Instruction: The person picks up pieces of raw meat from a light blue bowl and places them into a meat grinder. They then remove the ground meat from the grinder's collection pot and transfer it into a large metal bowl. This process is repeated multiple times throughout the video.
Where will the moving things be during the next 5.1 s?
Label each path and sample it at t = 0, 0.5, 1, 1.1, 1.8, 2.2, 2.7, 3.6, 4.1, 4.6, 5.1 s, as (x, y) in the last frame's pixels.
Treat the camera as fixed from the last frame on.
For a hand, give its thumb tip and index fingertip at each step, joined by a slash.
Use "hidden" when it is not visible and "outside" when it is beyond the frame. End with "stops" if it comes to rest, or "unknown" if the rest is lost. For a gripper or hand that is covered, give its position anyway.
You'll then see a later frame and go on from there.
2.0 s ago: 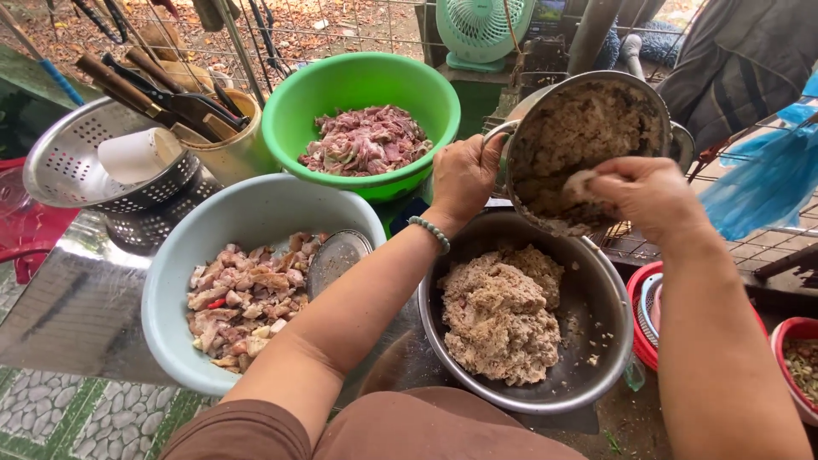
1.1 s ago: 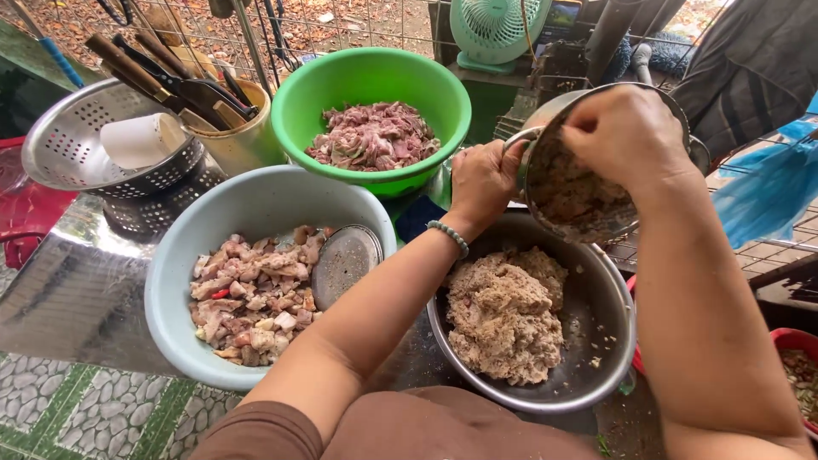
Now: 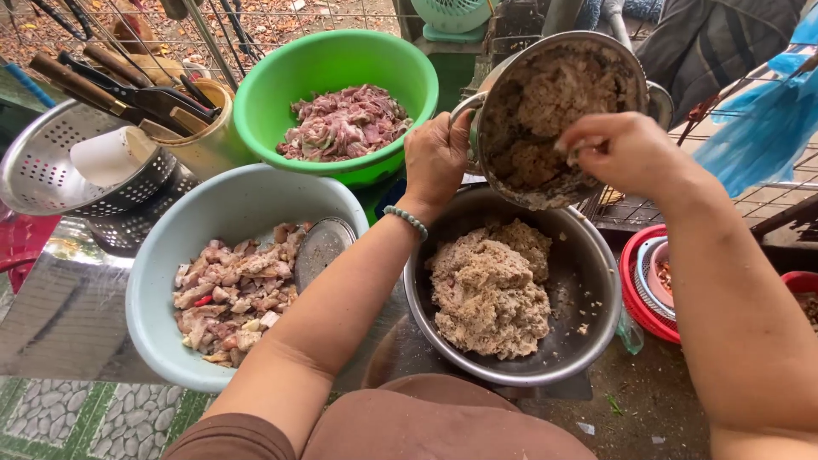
steel pot with two handles: (560, 120) (556, 119) (548, 118) (549, 116) (513, 137) (540, 110) (547, 121) (552, 123) stops
batch of ground meat: (567, 92) (562, 93) (552, 94) (551, 92) (549, 97) (548, 99) (534, 98) (548, 125) (549, 155) (521, 186) (528, 202)
pale chunk of meat: (566, 148) (556, 153) (547, 158) (549, 149) (249, 233) hidden hidden hidden hidden hidden hidden
left hand: (471, 113)/(455, 138) (466, 116)/(453, 137) (461, 115)/(453, 138) (462, 114)/(454, 137) (471, 112)/(461, 129) (459, 132)/(450, 143) (456, 121)/(446, 142) (462, 126)/(450, 145) (463, 130)/(451, 147) (461, 137)/(452, 153) (465, 152)/(456, 164)
right hand: (577, 154)/(563, 142) (542, 176)/(560, 165) (559, 158)/(572, 140) (569, 151)/(575, 137) (245, 189)/(240, 181) (420, 167)/(416, 155) (555, 93)/(564, 77) (550, 162)/(537, 136) (584, 113)/(579, 100) (527, 194)/(529, 185) (573, 174)/(567, 165)

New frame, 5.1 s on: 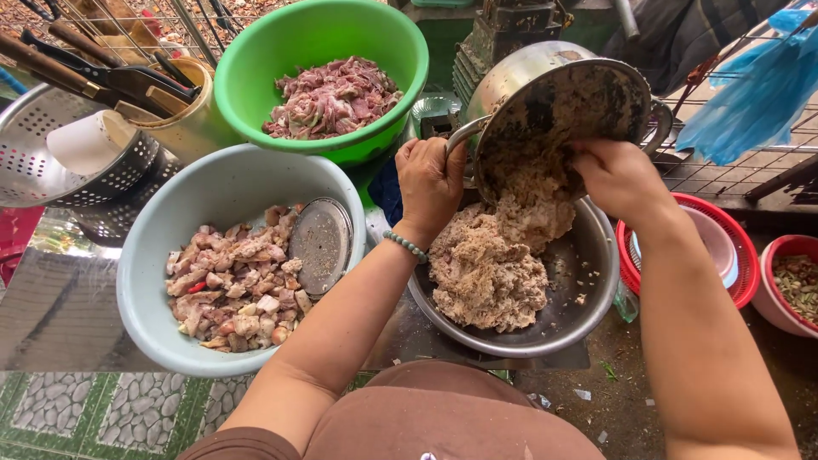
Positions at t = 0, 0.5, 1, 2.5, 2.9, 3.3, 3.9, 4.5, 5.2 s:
steel pot with two handles: (560, 118) (562, 115) (565, 126) (567, 133) (565, 138) (567, 135) (567, 110) (563, 115) (564, 119)
right hand: (578, 161)/(570, 152) (507, 165)/(499, 153) (572, 222)/(583, 216) (538, 256)/(538, 239) (489, 256)/(474, 244) (491, 254)/(475, 242) (559, 240)/(556, 236) (571, 145)/(568, 147) (565, 142)/(564, 134)

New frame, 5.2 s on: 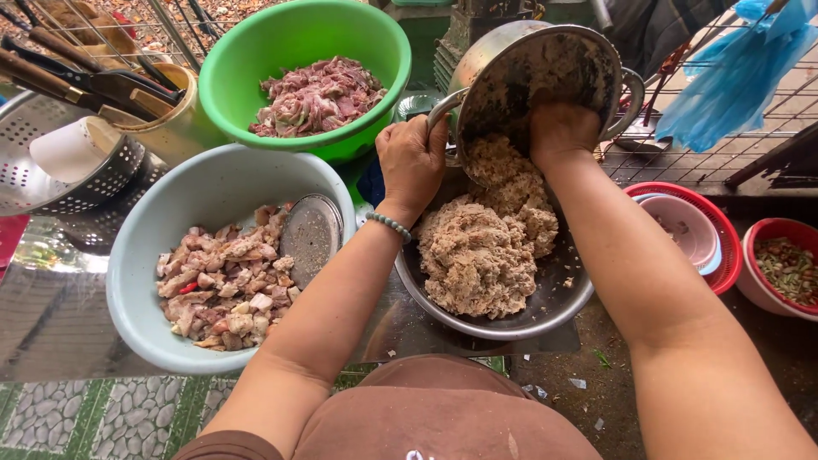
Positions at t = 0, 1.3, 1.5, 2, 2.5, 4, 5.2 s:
batch of ground meat: (505, 176) (503, 173) (496, 170) (497, 174) (502, 174) (490, 164) (515, 180)
small pink scrap of meat: hidden hidden (551, 125) (529, 140) hidden hidden hidden
right hand: (544, 124)/(543, 117) (552, 129)/(552, 120) (556, 125)/(556, 113) (541, 138)/(527, 122) (281, 164)/(250, 145) (510, 75)/(522, 27) (536, 126)/(511, 109)

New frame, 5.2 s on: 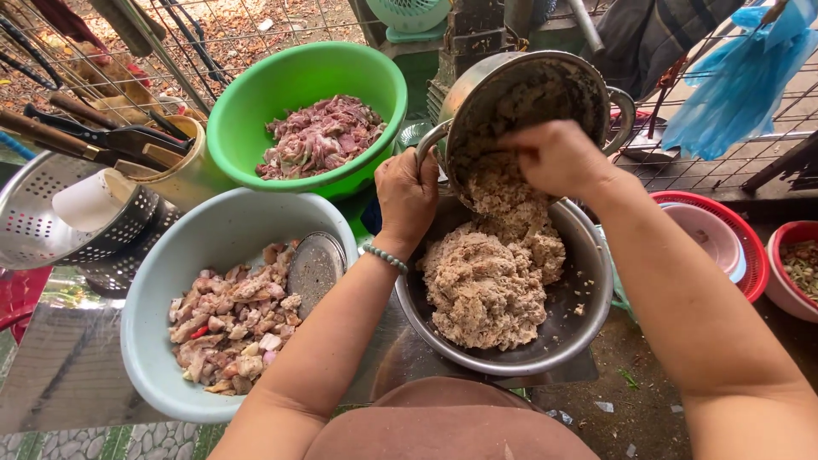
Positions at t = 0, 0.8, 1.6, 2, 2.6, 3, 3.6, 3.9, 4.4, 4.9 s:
steel pot with two handles: (527, 123) (522, 126) (532, 129) (527, 128) (527, 130) (525, 130) (529, 128) (528, 126) (526, 136) (525, 140)
batch of ground meat: (509, 204) (504, 199) (513, 203) (507, 200) (507, 200) (506, 195) (518, 221) (518, 219) (524, 243) (520, 256)
left hand: (434, 153)/(429, 161) (434, 158)/(429, 165) (440, 162)/(432, 174) (438, 161)/(431, 171) (438, 163)/(431, 173) stops
right hand: (524, 152)/(500, 137) (550, 98)/(544, 81) (542, 168)/(523, 153) (528, 180)/(517, 164) (513, 151)/(520, 121) (494, 129)/(488, 109) (474, 185)/(463, 174) (476, 192)/(482, 183) (524, 158)/(533, 148) (536, 158)/(536, 132)

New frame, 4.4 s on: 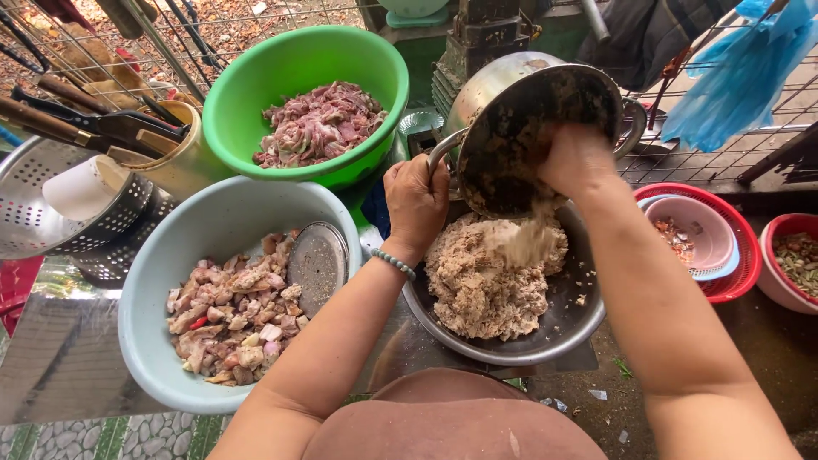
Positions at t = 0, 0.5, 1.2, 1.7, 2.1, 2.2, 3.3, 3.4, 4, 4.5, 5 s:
batch of ground meat: (530, 240) (525, 256) stops
right hand: (531, 151)/(540, 141) (543, 152)/(544, 124) (488, 181)/(479, 171) (524, 193)/(527, 188) (514, 173)/(514, 161) (495, 175)/(492, 162) (557, 218)/(557, 216) (518, 260)/(518, 255) (540, 166)/(544, 148) (535, 106)/(536, 119) (564, 132)/(557, 117)

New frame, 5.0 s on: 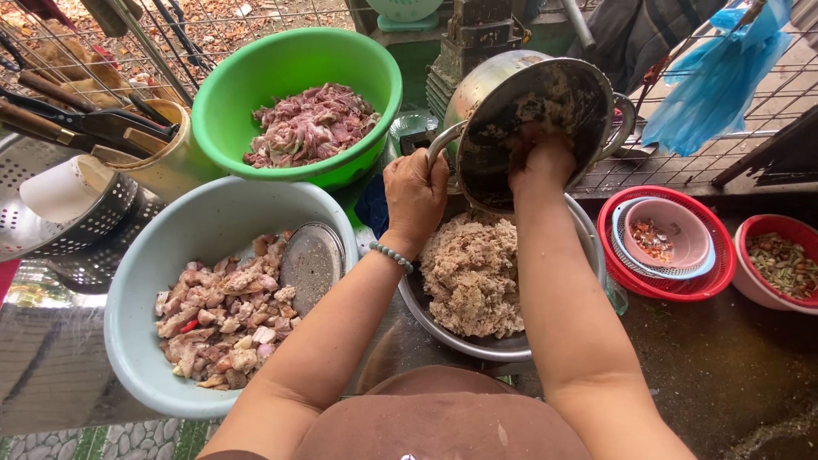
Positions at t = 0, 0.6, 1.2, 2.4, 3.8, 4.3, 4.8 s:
small clump of ground meat scraps: hidden hidden hidden hidden hidden (525, 163) (482, 196)
right hand: (559, 129)/(552, 115) (520, 114)/(510, 100) (537, 141)/(543, 112) (513, 104)/(516, 93) (465, 166)/(459, 150) (532, 145)/(526, 153) (491, 197)/(484, 191)

